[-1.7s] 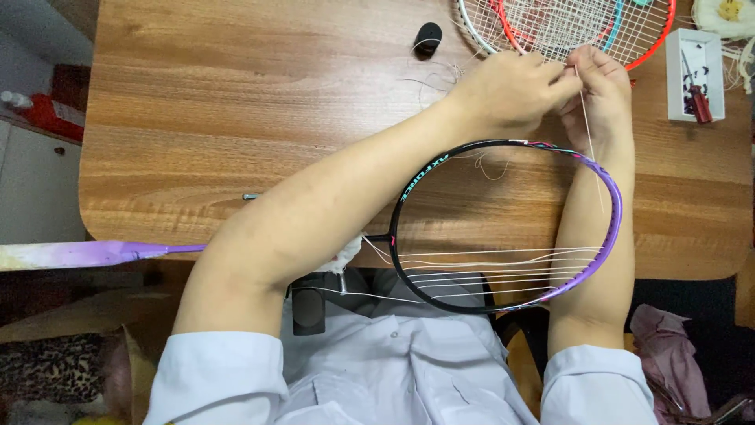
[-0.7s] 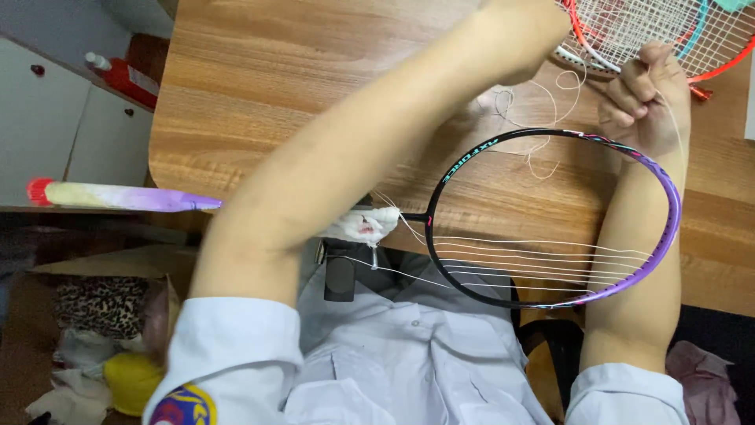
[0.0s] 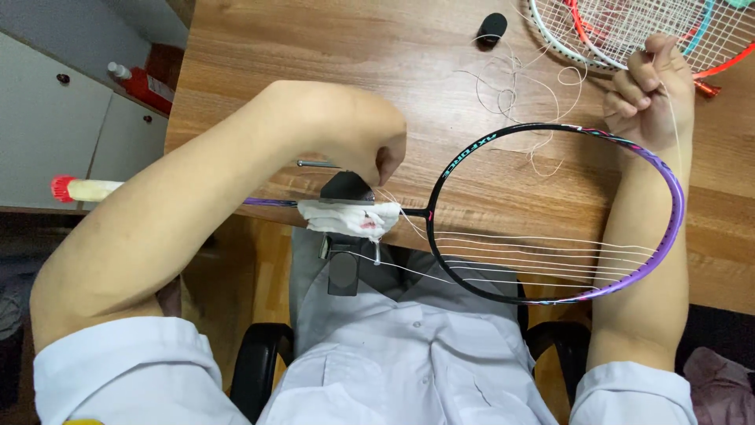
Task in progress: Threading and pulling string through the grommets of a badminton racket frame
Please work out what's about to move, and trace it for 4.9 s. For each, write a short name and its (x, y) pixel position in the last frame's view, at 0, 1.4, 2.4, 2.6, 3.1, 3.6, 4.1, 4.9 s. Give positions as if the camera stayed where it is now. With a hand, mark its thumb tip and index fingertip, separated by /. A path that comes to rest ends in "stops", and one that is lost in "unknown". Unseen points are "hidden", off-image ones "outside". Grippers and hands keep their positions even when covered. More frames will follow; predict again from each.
white racket string: (543, 100) (553, 96) (572, 152) (588, 138) (573, 108) (558, 142) (586, 133) (595, 112)
left hand: (366, 177)/(368, 187) (370, 129)/(371, 140) (586, 159)/(572, 127) (608, 122)/(584, 112) (569, 36)/(555, 37) (624, 100)/(660, 118) (605, 101)/(585, 109) (598, 67)/(630, 39)
right hand: (672, 40)/(657, 45) (654, 48)/(636, 60) (580, 72)/(570, 67) (566, 86)/(552, 73) (606, 100)/(593, 113) (608, 41)/(595, 63) (584, 54)/(567, 81) (587, 86)/(595, 111)

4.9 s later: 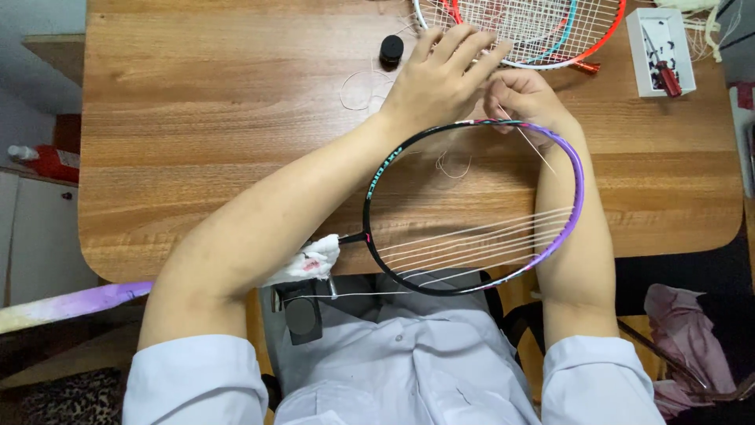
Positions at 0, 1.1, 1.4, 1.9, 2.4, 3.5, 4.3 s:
white racket string: (498, 109) (502, 152) (495, 151) (487, 153) (480, 145) (462, 120) (460, 126)
left hand: (487, 71)/(506, 43) (506, 151)/(495, 143) (494, 150)/(480, 143) (487, 156)/(482, 147) (478, 148)/(475, 137) (447, 112)/(430, 112) (411, 81)/(444, 56)
right hand: (485, 88)/(498, 108) (469, 61)/(462, 76) (485, 48)/(473, 68) (471, 59)/(461, 72) (470, 51)/(462, 64) (576, 23)/(550, 55) (474, 67)/(467, 74)

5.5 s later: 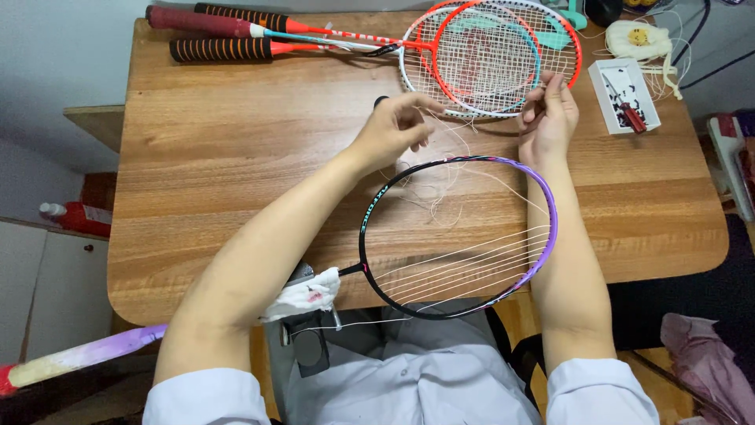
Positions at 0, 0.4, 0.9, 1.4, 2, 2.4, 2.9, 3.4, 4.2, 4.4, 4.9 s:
left hand: (433, 129)/(443, 114) (416, 111)/(425, 101) (414, 131)/(419, 135) (384, 117)/(380, 125) (446, 146)/(445, 138) (428, 123)/(428, 120) (436, 143)/(436, 139) (427, 129)/(428, 127) (427, 126)/(431, 122) (436, 135)/(438, 131) (428, 120)/(431, 118)
right hand: (559, 75)/(544, 76) (485, 100)/(482, 132) (484, 115)/(483, 120) (525, 87)/(506, 94) (448, 128)/(445, 144) (462, 125)/(456, 136) (433, 143)/(432, 137) (476, 107)/(472, 101) (503, 90)/(501, 84) (462, 122)/(458, 100) (482, 104)/(477, 107)

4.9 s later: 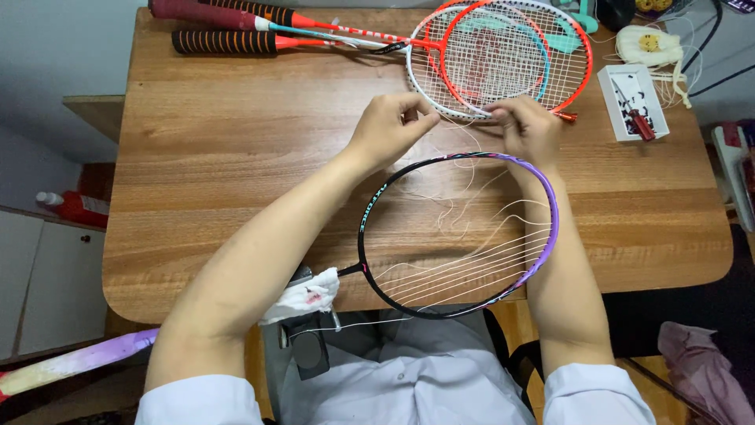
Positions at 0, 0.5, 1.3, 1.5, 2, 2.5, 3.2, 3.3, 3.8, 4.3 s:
white racket string: (466, 175) (459, 174) (447, 181) (454, 186) (459, 191) (466, 198) (467, 195) (472, 196) (458, 196) (474, 207)
left hand: (434, 121)/(438, 119) (445, 124)/(446, 129) (436, 120)/(437, 124) (443, 131)/(442, 133) (439, 126)/(437, 130) (442, 134)/(436, 135) (440, 132)/(433, 136) stops
right hand: (490, 107)/(485, 110) (477, 133)/(475, 94) (461, 131)/(454, 109) (448, 133)/(447, 128) (486, 110)/(493, 83) (460, 124)/(464, 123) (454, 126)/(456, 129) (481, 115)/(475, 116) (446, 131)/(440, 122) (503, 102)/(500, 97)

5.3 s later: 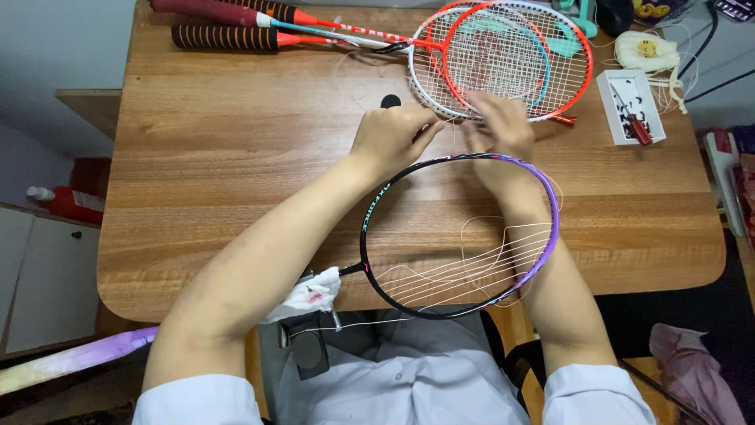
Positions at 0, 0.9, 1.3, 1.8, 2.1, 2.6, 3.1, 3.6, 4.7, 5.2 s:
right hand: (465, 120)/(468, 99) (476, 142)/(469, 93) (445, 133)/(446, 132) (470, 120)/(472, 101) (448, 133)/(448, 132) (449, 133)/(450, 130) (475, 126)/(479, 124) (452, 131)/(452, 125) (449, 133)/(448, 124) (446, 132)/(448, 132)

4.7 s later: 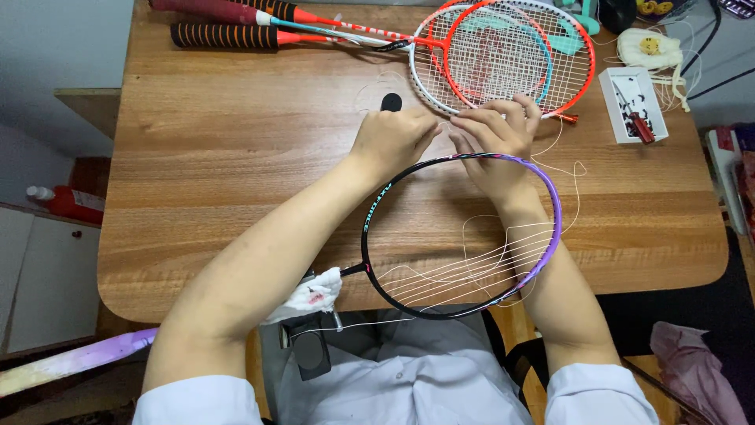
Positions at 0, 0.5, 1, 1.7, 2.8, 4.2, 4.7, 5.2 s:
right hand: (450, 132)/(449, 122) (447, 131)/(448, 130) (465, 123)/(458, 116) (451, 137)/(448, 133) (460, 139)/(459, 108) (452, 132)/(452, 131) stops

